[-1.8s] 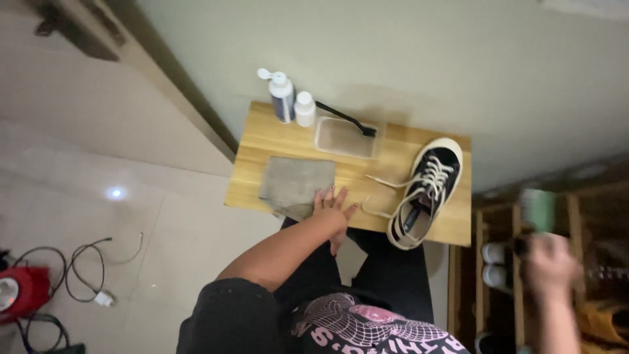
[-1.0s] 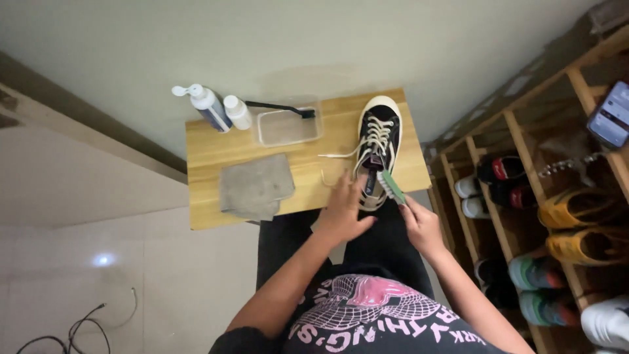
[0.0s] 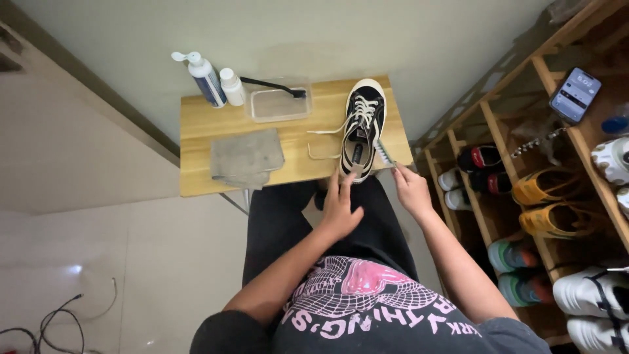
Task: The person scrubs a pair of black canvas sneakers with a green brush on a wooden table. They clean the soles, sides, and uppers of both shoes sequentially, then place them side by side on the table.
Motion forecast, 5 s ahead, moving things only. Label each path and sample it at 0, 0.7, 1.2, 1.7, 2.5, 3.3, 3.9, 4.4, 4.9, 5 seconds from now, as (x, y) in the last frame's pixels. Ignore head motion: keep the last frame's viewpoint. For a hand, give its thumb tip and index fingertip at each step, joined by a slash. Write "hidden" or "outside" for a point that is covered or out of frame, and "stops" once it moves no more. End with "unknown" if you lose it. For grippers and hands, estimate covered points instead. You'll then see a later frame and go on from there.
green scrub brush: (387, 158) (373, 158) (393, 148) (391, 141) (390, 120) (337, 172) (274, 195) (294, 189) (331, 181) (336, 176)
left hand: (360, 208)/(354, 170) (351, 232)/(351, 233) (336, 226)/(336, 222) (337, 226)/(337, 222) (336, 225)/(336, 222) (350, 201)/(346, 183) (278, 204)/(281, 205) (287, 204)/(294, 204) (317, 196)/(323, 192) (324, 192)/(329, 186)
right hand: (393, 170)/(388, 168) (387, 170)/(383, 167) (395, 166)/(390, 165) (393, 157)/(391, 156) (395, 135)/(396, 134) (349, 184)/(345, 174) (332, 192)/(328, 187) (358, 170)/(368, 170) (371, 166)/(375, 160) (370, 164)/(373, 161)

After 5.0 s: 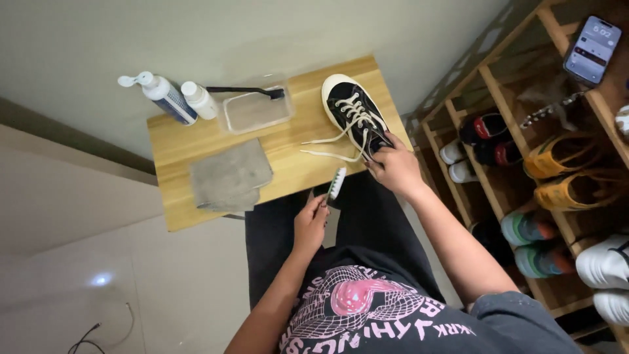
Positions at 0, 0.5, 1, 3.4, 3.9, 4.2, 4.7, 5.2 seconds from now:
green scrub brush: (334, 187) (346, 148) (351, 143) (312, 162) (313, 160) (313, 160) (376, 169) (430, 160)
black canvas sneaker: (357, 117) (352, 131) (361, 127) stops
left hand: (324, 207)/(328, 198) (341, 172)/(340, 153) (342, 168)/(348, 151) (312, 179)/(309, 166) (312, 179)/(306, 167) (312, 178)/(307, 167) (375, 193)/(383, 188) (395, 200)/(392, 192)
right hand: (369, 166)/(372, 162) (370, 166)/(372, 169) (371, 190)/(381, 177) unknown

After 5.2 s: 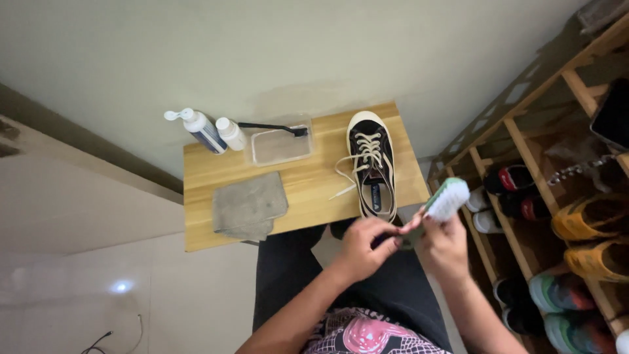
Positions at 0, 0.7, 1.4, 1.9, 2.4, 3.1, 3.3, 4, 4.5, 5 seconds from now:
green scrub brush: (439, 206) (388, 192) (386, 186) (386, 184) (397, 190) (391, 186) (387, 184) (388, 180) (389, 174) (389, 173)
left hand: (401, 242)/(399, 234) (366, 227)/(369, 216) (375, 220)/(376, 204) stops
right hand: (414, 215)/(410, 213) (393, 210)/(392, 195) (394, 203)/(393, 188) (397, 201)/(397, 187) (401, 206)/(400, 194) (396, 201)/(397, 189) (394, 200)/(396, 186) (395, 195)/(396, 181) (394, 189)/(394, 176) (392, 189)/(393, 181)

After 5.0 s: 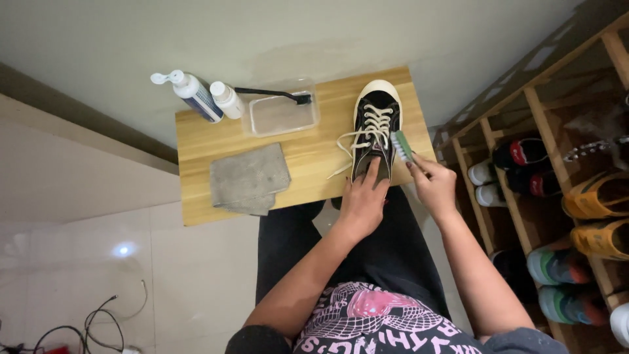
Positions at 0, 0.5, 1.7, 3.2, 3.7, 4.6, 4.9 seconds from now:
green scrub brush: (403, 148) (408, 155) (435, 195) (441, 216) (393, 209) (256, 189) (264, 192)
black canvas sneaker: (375, 132) (375, 132) (379, 125) (359, 153) (358, 144) (350, 152) (341, 143)
left hand: (383, 199)/(385, 184) (384, 201)/(384, 184) (367, 152)/(368, 157) (360, 101)/(350, 109) (385, 205)/(378, 178) (260, 184)/(251, 176) (267, 186)/(260, 180)
right hand: (405, 166)/(406, 157) (413, 168)/(411, 158) (436, 209)/(437, 199) (443, 229)/(445, 220) (400, 221)/(397, 221) (356, 200)/(373, 180) (350, 187)/(370, 166)

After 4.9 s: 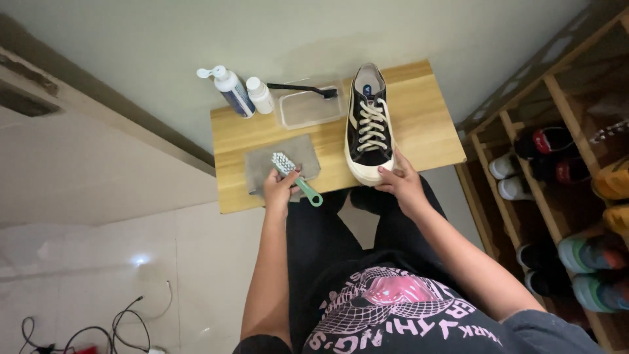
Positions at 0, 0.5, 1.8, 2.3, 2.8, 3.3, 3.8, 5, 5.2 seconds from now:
black canvas sneaker: hidden hidden outside outside (628, 185) (446, 129) (432, 117) stops
right hand: (381, 166)/(398, 147) (433, 179)/(431, 173) outside outside outside (468, 56)/(466, 53) (423, 55)/(423, 46) (375, 152)/(389, 123) (381, 154)/(391, 125)

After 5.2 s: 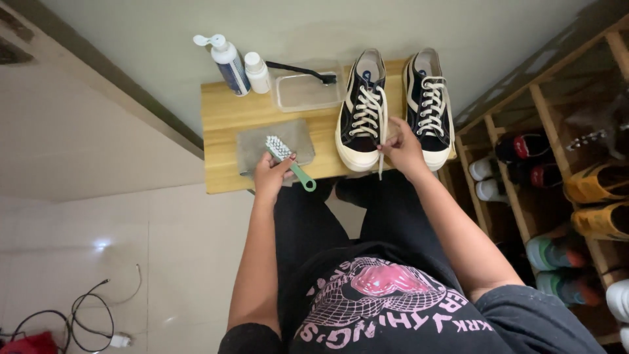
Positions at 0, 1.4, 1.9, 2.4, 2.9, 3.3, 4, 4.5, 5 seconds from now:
green scrub brush: (290, 162) (288, 163) (307, 164) (447, 153) (395, 167) (398, 165) (390, 158) (387, 165) (385, 163)
black canvas sneaker: (428, 110) (422, 109) (408, 110) (408, 110) (411, 103) stops
left hand: (295, 156)/(283, 152) (295, 156)/(281, 150) (317, 159)/(301, 154) (373, 166)/(353, 151) (384, 166)/(357, 125) (387, 164)/(360, 127) (355, 166)/(336, 137) (383, 170)/(378, 142) (374, 166)/(349, 127)
right hand: (377, 146)/(390, 118) (404, 165)/(432, 126) (401, 169)/(425, 134) (434, 172)/(430, 176) (387, 170)/(412, 165) (397, 160)/(407, 149) (394, 168)/(401, 160) (393, 175)/(393, 168) (402, 168)/(399, 162)

